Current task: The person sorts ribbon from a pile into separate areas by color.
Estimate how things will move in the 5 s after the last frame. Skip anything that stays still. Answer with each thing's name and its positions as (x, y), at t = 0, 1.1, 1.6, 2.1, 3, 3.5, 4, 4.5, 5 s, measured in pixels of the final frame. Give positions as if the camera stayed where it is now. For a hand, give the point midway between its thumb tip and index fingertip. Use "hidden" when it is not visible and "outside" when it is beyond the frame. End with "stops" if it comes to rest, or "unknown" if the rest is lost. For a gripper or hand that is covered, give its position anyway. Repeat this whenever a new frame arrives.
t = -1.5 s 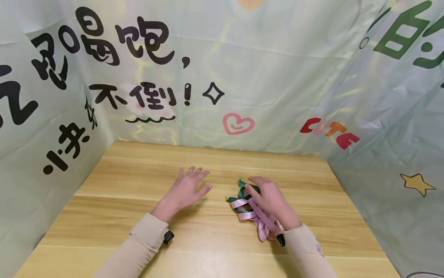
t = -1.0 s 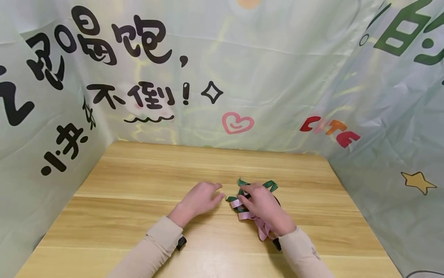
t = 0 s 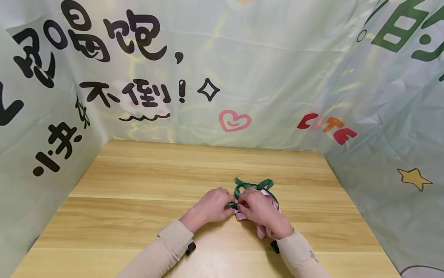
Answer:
green satin ribbon: (234, 205) (231, 190) (227, 190) (221, 187) (201, 180) (194, 176) (190, 172) (190, 162) (190, 156)
left hand: (238, 209) (219, 188) (215, 190) (208, 184) (162, 171) (151, 169) (142, 166) (139, 159) (143, 155)
right hand: (242, 207) (238, 195) (235, 194) (232, 192) (234, 190) (237, 185) (242, 179) (246, 167) (242, 160)

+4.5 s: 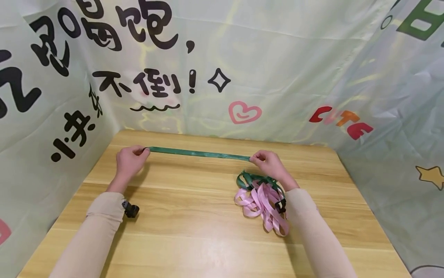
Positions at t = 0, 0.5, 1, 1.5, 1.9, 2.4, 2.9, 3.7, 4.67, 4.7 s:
left hand: (150, 150) (154, 146) (155, 145) (156, 145) (156, 144) (159, 143) (191, 153) (228, 168) (241, 186) (241, 186)
right hand: (255, 161) (251, 154) (249, 155) (247, 155) (250, 155) (254, 151) (252, 157) (243, 171) (245, 175) (245, 175)

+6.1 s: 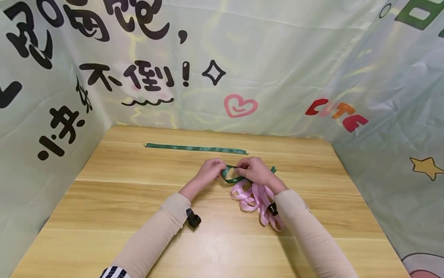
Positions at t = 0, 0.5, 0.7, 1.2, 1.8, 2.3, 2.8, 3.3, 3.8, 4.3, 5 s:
green satin ribbon: (230, 168) (222, 168) (217, 166) (208, 164) (202, 161) (201, 157) (200, 155) stops
left hand: (230, 168) (218, 173) (208, 170) (189, 163) (172, 159) (161, 155) (153, 153) stops
right hand: (238, 171) (239, 171) (239, 171) (238, 170) (242, 167) (248, 161) (253, 157) (251, 152) stops

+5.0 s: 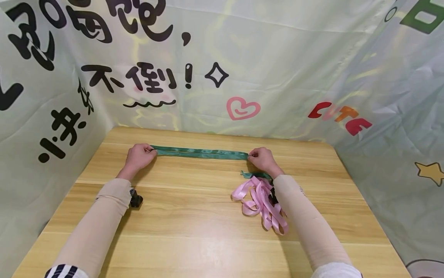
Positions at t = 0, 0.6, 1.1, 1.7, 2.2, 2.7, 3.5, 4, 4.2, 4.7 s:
green satin ribbon: (266, 177) (266, 177) (266, 177) (266, 177) (266, 177) (276, 180) (278, 182) (278, 182) (278, 180) (275, 173)
left hand: (157, 153) (151, 149) (172, 148) (221, 164) (238, 168) (245, 170) (255, 177) stops
right hand: (252, 158) (259, 155) (268, 160) (274, 172) (277, 173) (281, 177) (282, 185) (282, 186) (284, 184) (274, 176)

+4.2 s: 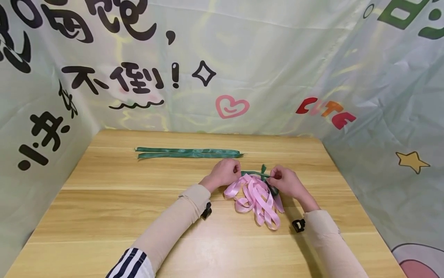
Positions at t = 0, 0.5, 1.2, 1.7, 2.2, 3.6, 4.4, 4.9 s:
green satin ribbon: (266, 176) (262, 170) (259, 168) (238, 164) (226, 163) (193, 160) (192, 162) (193, 164)
left hand: (243, 174) (245, 173) (236, 167) (213, 165) (198, 163) (154, 162) stops
right hand: (274, 179) (264, 172) (265, 171) (262, 169) (258, 167) (238, 168) (233, 165) (232, 165)

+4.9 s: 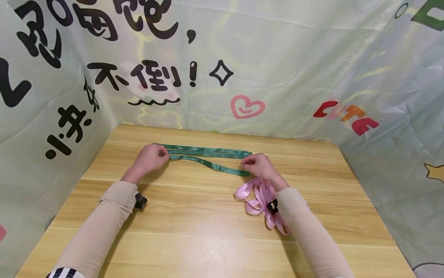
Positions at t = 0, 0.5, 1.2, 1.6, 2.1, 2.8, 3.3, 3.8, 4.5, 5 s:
left hand: (170, 158) (169, 156) (167, 155) (168, 157) (166, 156) (174, 148) (205, 163) (231, 182) (243, 201) (243, 200)
right hand: (245, 166) (247, 164) (249, 159) (248, 159) (247, 159) (254, 157) (256, 167) (251, 182) (249, 194) (253, 200)

